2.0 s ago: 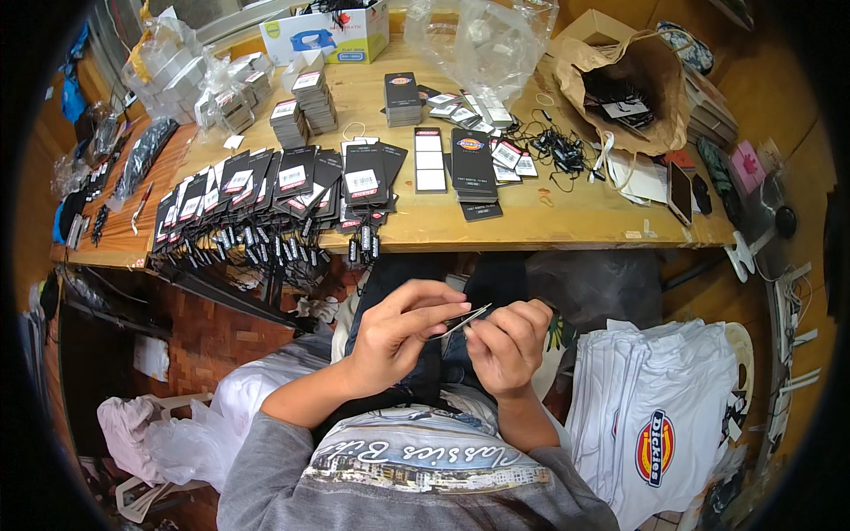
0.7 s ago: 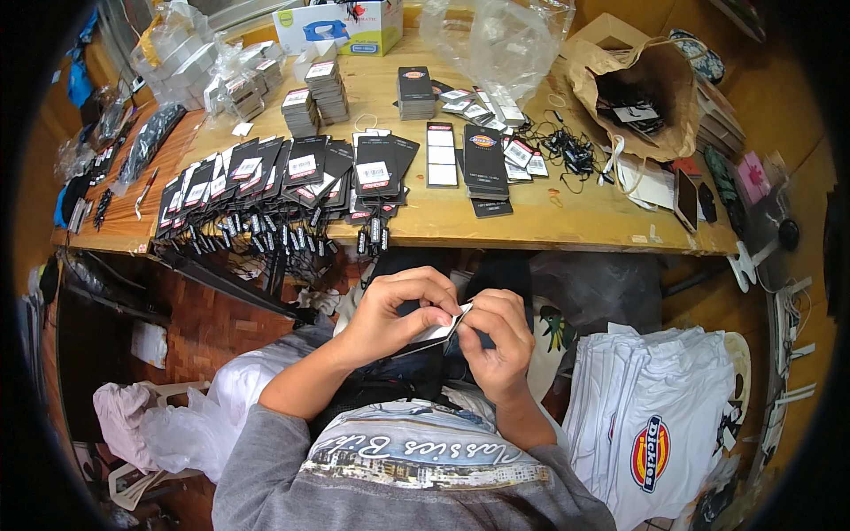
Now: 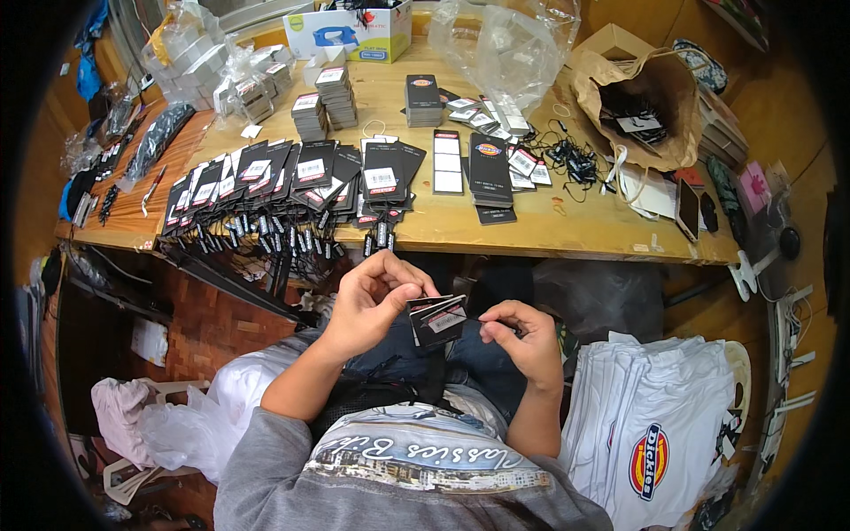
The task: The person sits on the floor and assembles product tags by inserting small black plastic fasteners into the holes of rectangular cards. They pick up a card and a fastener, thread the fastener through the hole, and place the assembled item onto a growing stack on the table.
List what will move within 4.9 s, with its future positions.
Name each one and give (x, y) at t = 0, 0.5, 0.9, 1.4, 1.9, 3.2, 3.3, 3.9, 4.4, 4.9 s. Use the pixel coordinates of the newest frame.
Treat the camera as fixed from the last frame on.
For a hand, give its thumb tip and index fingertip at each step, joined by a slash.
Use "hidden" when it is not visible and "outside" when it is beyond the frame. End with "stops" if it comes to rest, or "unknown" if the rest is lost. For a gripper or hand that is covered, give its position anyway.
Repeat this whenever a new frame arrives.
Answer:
black hang tag set with barcode label: (437, 320) (436, 310) (445, 343) (441, 339) (436, 348) (378, 173) stops
black string fastener: (483, 321) (503, 313) (480, 315) (468, 329) (468, 338) hidden hidden hidden hidden hidden
black Dickies tag card: (489, 167) (489, 167) (489, 167) (489, 167) (489, 167) (489, 167) (489, 167) (489, 167) (489, 152) (481, 129)
narrow white label card: (448, 162) (448, 162) (448, 162) (448, 162) (448, 162) (448, 162) (448, 162) (448, 162) (448, 144) (450, 156)
left hand: (417, 289)/(409, 290) (429, 296)/(434, 292) (459, 317)/(464, 298) (461, 331)/(460, 293) (453, 354)/(473, 319) (435, 177)/(429, 125) (440, 179)/(434, 131) (444, 157)/(440, 108) (444, 120)/(439, 102) (475, 103)/(471, 97)
right hand: (487, 328)/(483, 318) (502, 317)/(506, 303) (483, 322)/(486, 306) (474, 329)/(476, 321) (474, 337)/(476, 328) unknown

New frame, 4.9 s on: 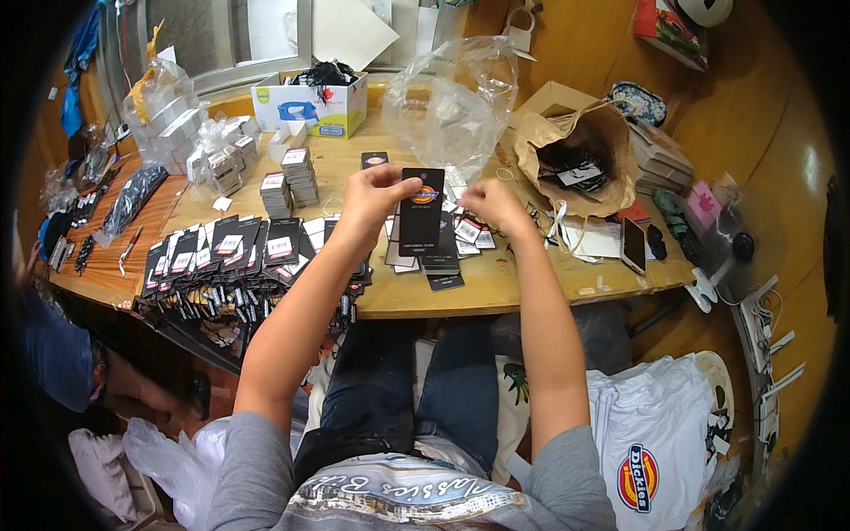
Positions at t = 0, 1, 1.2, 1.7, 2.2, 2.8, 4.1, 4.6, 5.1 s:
black Dickies tag card: (421, 211) (420, 247) (411, 258) (418, 281) (460, 334) (416, 363) (427, 340) (428, 343) (424, 353)
small barcode tag: hidden (431, 216) (420, 230) (431, 254) (491, 308) (420, 340) (429, 347) (428, 352) (406, 352)
black string fastener: hidden hidden (502, 202) (525, 152) (492, 251) (528, 306) (468, 347) hidden hidden
left hand: (418, 183)/(415, 177) (424, 209)/(424, 191) (414, 221)/(415, 203) (422, 249)/(428, 236) (481, 302)/(488, 290) (416, 339)/(417, 335) (410, 359)/(427, 328) (412, 358)/(417, 337) (400, 348)/(402, 330)
right hand: (459, 210)/(466, 206) (500, 203)/(498, 194) (503, 217)/(497, 207) (527, 152)/(525, 147) (504, 232)/(498, 229) (530, 304)/(523, 297) (447, 336)/(453, 332) (442, 355)/(452, 348) (439, 353)/(450, 348)

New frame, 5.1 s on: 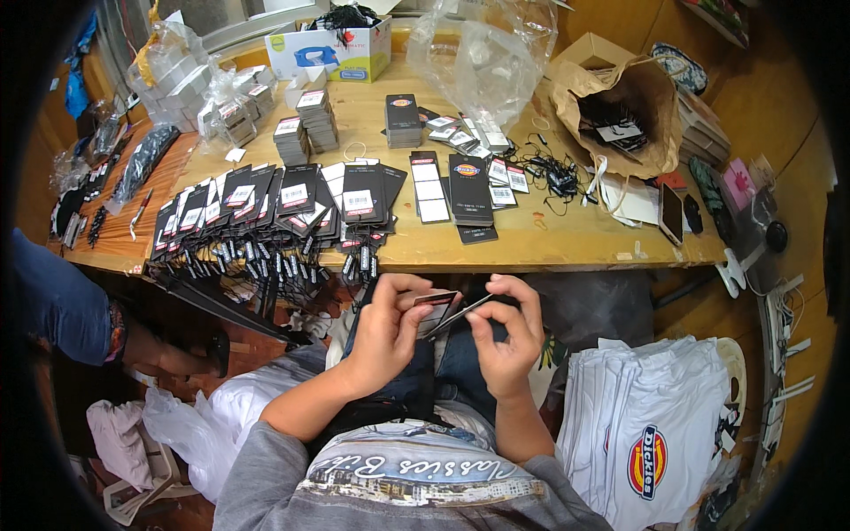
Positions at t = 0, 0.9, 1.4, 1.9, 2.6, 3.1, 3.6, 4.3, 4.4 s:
black Dickies tag card: (454, 316) (460, 325) (435, 339) (442, 347) (427, 359) (425, 353) (421, 379) (411, 370) (407, 367)
small barcode tag: (433, 312) (455, 326) hidden hidden hidden hidden hidden (411, 357) (411, 349)
black string fastener: hidden hidden (451, 329) (479, 327) (467, 330) (461, 347) (432, 359) (446, 322) (451, 315)
left hand: (426, 307)/(429, 287) (436, 328)/(446, 322) (416, 303)/(409, 302) (419, 301)/(424, 298) (453, 333)/(456, 307) (460, 359)/(460, 304) (406, 290)/(433, 268) (420, 305)/(460, 294) (423, 370)/(448, 345)
right hand: (469, 315)/(482, 310) (457, 328)/(474, 323) (453, 338)/(456, 331) (483, 330)/(484, 317) (473, 327)/(475, 321) (468, 344)/(468, 339) (440, 358)/(442, 350) (447, 330)/(452, 321) (460, 317)/(466, 305)

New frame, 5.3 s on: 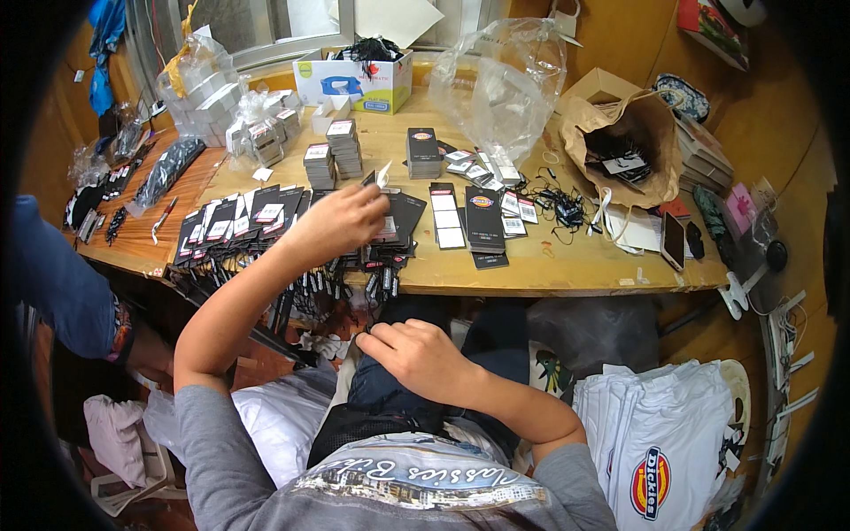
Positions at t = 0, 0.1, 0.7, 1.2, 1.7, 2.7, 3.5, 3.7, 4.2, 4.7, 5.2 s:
black Dickies tag card: (483, 218) (483, 218) (483, 218) (497, 198) (520, 200) (461, 249) (485, 315) (481, 315) (487, 318) (507, 307) (484, 356)
narrow white label card: (446, 216) (446, 216) (446, 216) (447, 209) (451, 196) (465, 296) hidden hidden hidden hidden hidden
small barcode tag: hidden hidden hidden hidden hidden (526, 207) (487, 303) (486, 304) (496, 306) (523, 292) (506, 341)
black string fastener: hidden hidden hidden hidden hidden hidden (521, 177) (522, 179) (571, 142) (550, 234) (519, 294)
left hand: (364, 231)/(371, 221) (368, 238)/(374, 231) (444, 225)/(431, 183) (442, 219)/(424, 182) (441, 181)/(430, 159) (450, 212)/(450, 211) (478, 288)/(483, 285) (475, 289)/(480, 286) (485, 291)/(491, 289) (515, 281)/(521, 278) (501, 324)/(507, 319)
right hand: (383, 355)/(373, 338) (401, 329)/(397, 311) (487, 224)/(479, 180) (499, 178)/(500, 159) (523, 172)/(521, 158) (528, 198)/(536, 192) (522, 182)/(526, 176) (521, 182)/(526, 177) (574, 147)/(577, 139) (553, 246)/(547, 220) (522, 307)/(518, 282)

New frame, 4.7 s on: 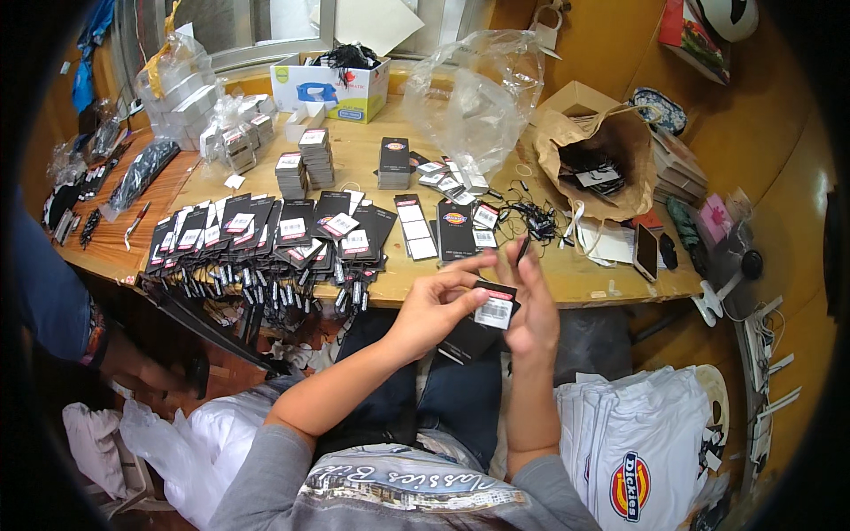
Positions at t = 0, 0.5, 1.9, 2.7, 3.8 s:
black Dickies tag card: (478, 325) (456, 372) (407, 389) (418, 369) (425, 358)
small barcode tag: (494, 308) (477, 356) (424, 368) (428, 361) (435, 361)
black string fastener: (522, 250) (490, 309) (485, 354) (447, 355) (460, 354)
left hand: (486, 297)/(492, 294) (472, 339)/(478, 334) (419, 356)/(419, 362) (423, 363)/(424, 343) (425, 362)/(419, 348)
right hand: (525, 262)/(519, 236) (493, 323)/(489, 298) (564, 334)/(562, 323) (448, 356)/(448, 354) (449, 361)/(458, 362)

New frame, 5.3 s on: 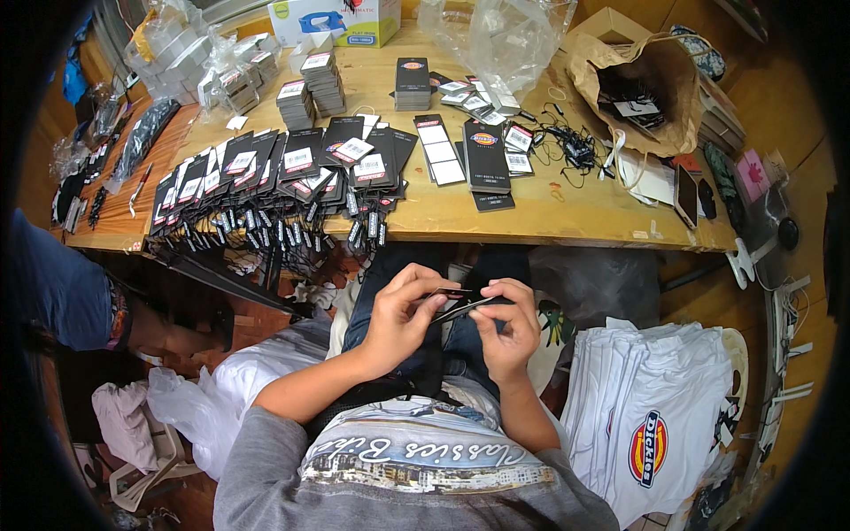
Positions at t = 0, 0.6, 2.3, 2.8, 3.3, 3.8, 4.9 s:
black Dickies tag card: (460, 305) (461, 321) (450, 334) (441, 326) (441, 328) (443, 330) (457, 283)
black string fastener: hidden hidden (477, 310) (467, 311) (467, 312) (472, 308) (480, 239)
left hand: (444, 302)/(454, 286) (449, 316)/(458, 310) (446, 308)/(455, 300) (452, 311)/(453, 292) (454, 313)/(449, 294) (464, 315)/(459, 280) (468, 295)/(475, 257)
right hand: (469, 311)/(484, 309) (466, 318)/(481, 316) (487, 309)/(484, 299) (478, 309)/(478, 303) (476, 311)/(474, 304) (481, 304)/(479, 297) (489, 233)/(488, 227)

